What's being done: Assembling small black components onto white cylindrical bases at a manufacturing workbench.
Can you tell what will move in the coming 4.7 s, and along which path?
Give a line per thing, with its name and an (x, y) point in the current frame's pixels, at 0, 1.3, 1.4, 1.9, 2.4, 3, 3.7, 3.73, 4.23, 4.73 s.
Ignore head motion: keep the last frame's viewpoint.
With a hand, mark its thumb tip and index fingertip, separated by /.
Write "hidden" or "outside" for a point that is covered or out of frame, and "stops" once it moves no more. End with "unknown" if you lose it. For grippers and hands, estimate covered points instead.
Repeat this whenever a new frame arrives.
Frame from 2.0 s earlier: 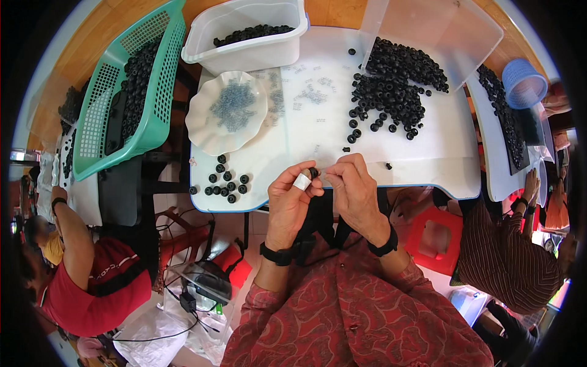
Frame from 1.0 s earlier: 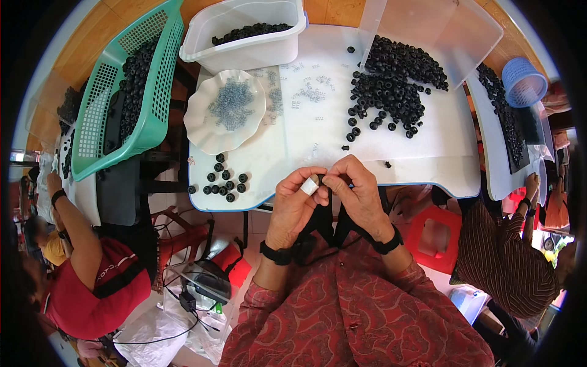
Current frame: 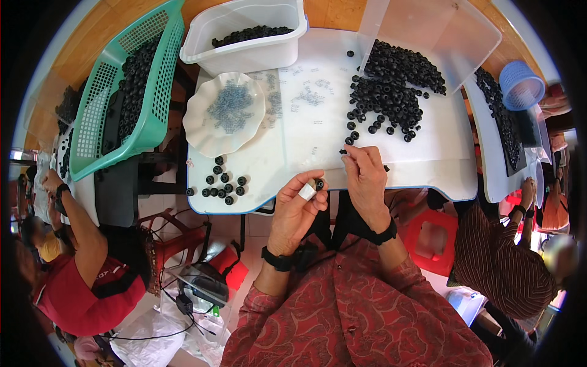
round black plastic housing: (318, 184) (326, 184) (327, 183) (326, 182) (323, 181) (324, 182) (328, 186) (328, 186) (331, 197) (332, 203)
small black plastic plunger: (343, 151) (341, 178) (340, 179) (335, 181) (331, 182) (331, 183) (333, 186) (332, 187) (334, 198) (336, 204)
left hand: (311, 185)/(319, 172) (317, 185)/(327, 173) (316, 184)/(326, 172) (317, 184)/(326, 171) (314, 183)/(323, 171) (316, 184)/(324, 173) (321, 189)/(327, 174) (321, 189)/(327, 175) (326, 198)/(332, 186) (327, 202)/(330, 193)
right hand: (349, 158)/(350, 151) (347, 181)/(348, 172) (346, 183)/(349, 173) (341, 185)/(346, 177) (338, 186)/(341, 179) (337, 186)/(341, 179) (339, 188)/(343, 182) (339, 188)/(344, 182) (340, 199)/(345, 192) (341, 205)/(348, 195)

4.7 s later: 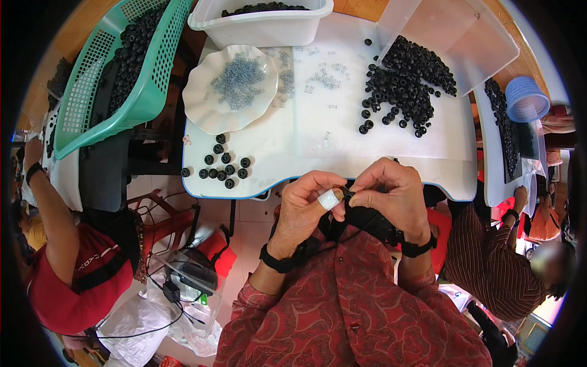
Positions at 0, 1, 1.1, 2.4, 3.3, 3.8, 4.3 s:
left hand: (339, 192)/(343, 182) (333, 192)/(327, 172) (333, 192)/(328, 172) (362, 217)/(353, 166) (339, 201)/(339, 174) (336, 201)/(335, 179) (331, 194)/(333, 174)
right hand: (355, 196)/(362, 186) (347, 207)/(335, 186) (347, 208)/(335, 188) (351, 204)/(348, 181) (351, 208)/(349, 177) (342, 209)/(341, 181) (343, 206)/(340, 179)

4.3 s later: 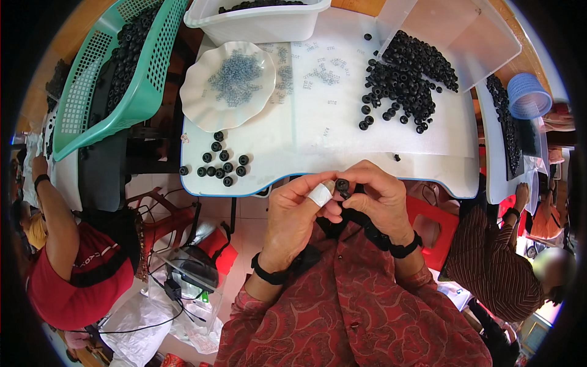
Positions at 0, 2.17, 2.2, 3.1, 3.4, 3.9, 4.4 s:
small black plastic plunger: (345, 195) (353, 186) (353, 186) (349, 187) stops
right hand: (342, 203)/(339, 176) (359, 192)/(361, 182) (359, 192)/(360, 182) (354, 192)/(356, 182) (353, 193)/(356, 184) stops

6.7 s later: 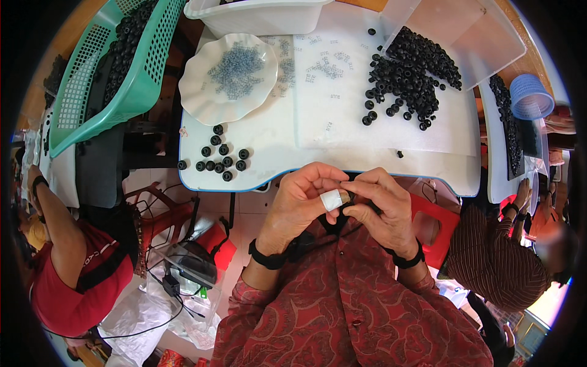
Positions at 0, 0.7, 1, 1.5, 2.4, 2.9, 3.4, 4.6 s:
left hand: (338, 194)/(345, 176) (349, 214)/(352, 172) (361, 228)/(363, 173) (345, 201)/(354, 179) (350, 193)/(355, 177) (341, 185)/(350, 171) (340, 186)/(346, 173) (341, 186)/(339, 167)
right hand: (346, 209)/(346, 185) (352, 208)/(356, 185) (352, 210)/(356, 185) (349, 218)/(357, 190) (352, 209)/(360, 182) (358, 202)/(365, 191) (357, 200)/(363, 191) (349, 198)/(353, 173)

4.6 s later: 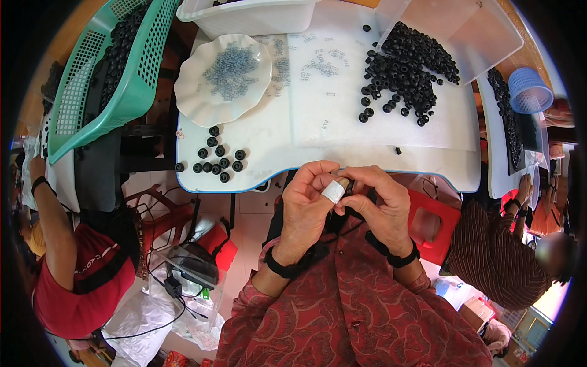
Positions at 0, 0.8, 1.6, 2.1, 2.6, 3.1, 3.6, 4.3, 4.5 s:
left hand: (339, 184)/(336, 165) (336, 183)/(335, 172) (336, 182)/(336, 169) (337, 189)/(337, 171) (338, 190)/(338, 173) (351, 209)/(348, 167) (353, 210)/(350, 170) (356, 215)/(351, 174) (357, 213)/(348, 165)
right hand: (347, 197)/(350, 171) (346, 200)/(350, 178) (347, 197)/(349, 176) (348, 198)/(350, 178) (346, 200)/(347, 179) (346, 201)/(350, 180) (349, 202)/(353, 183) (352, 200)/(355, 186) (355, 198)/(362, 166)

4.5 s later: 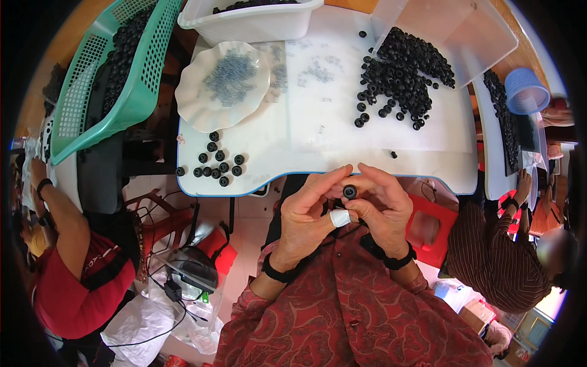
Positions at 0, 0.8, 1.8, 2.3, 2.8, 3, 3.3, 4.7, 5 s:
round black plastic housing: (349, 192) (336, 186) hidden hidden hidden hidden hidden hidden hidden
small metal spring: (321, 129) (321, 129) hidden hidden (362, 171) (360, 170) hidden (363, 160) (363, 162)
round black plastic housing: (359, 122) (359, 122) (359, 122) (359, 122) (359, 122) (359, 122) (359, 122) (357, 149) (350, 156)
left hand: (353, 215)/(343, 168) (329, 189)/(331, 165) (314, 116)/(318, 105) (319, 133)/(316, 127) (346, 168)/(353, 167) (353, 164)/(358, 168) (357, 164)/(361, 172) (351, 154)/(356, 141) (343, 158)/(350, 143)
right hand: (351, 201)/(358, 170) (345, 198)/(350, 169) (360, 183)/(361, 169) (355, 186)/(355, 173) (368, 177)/(370, 163) (370, 176)/(372, 164) (369, 175)/(371, 165) (369, 163)/(373, 159) (370, 165)/(374, 161)

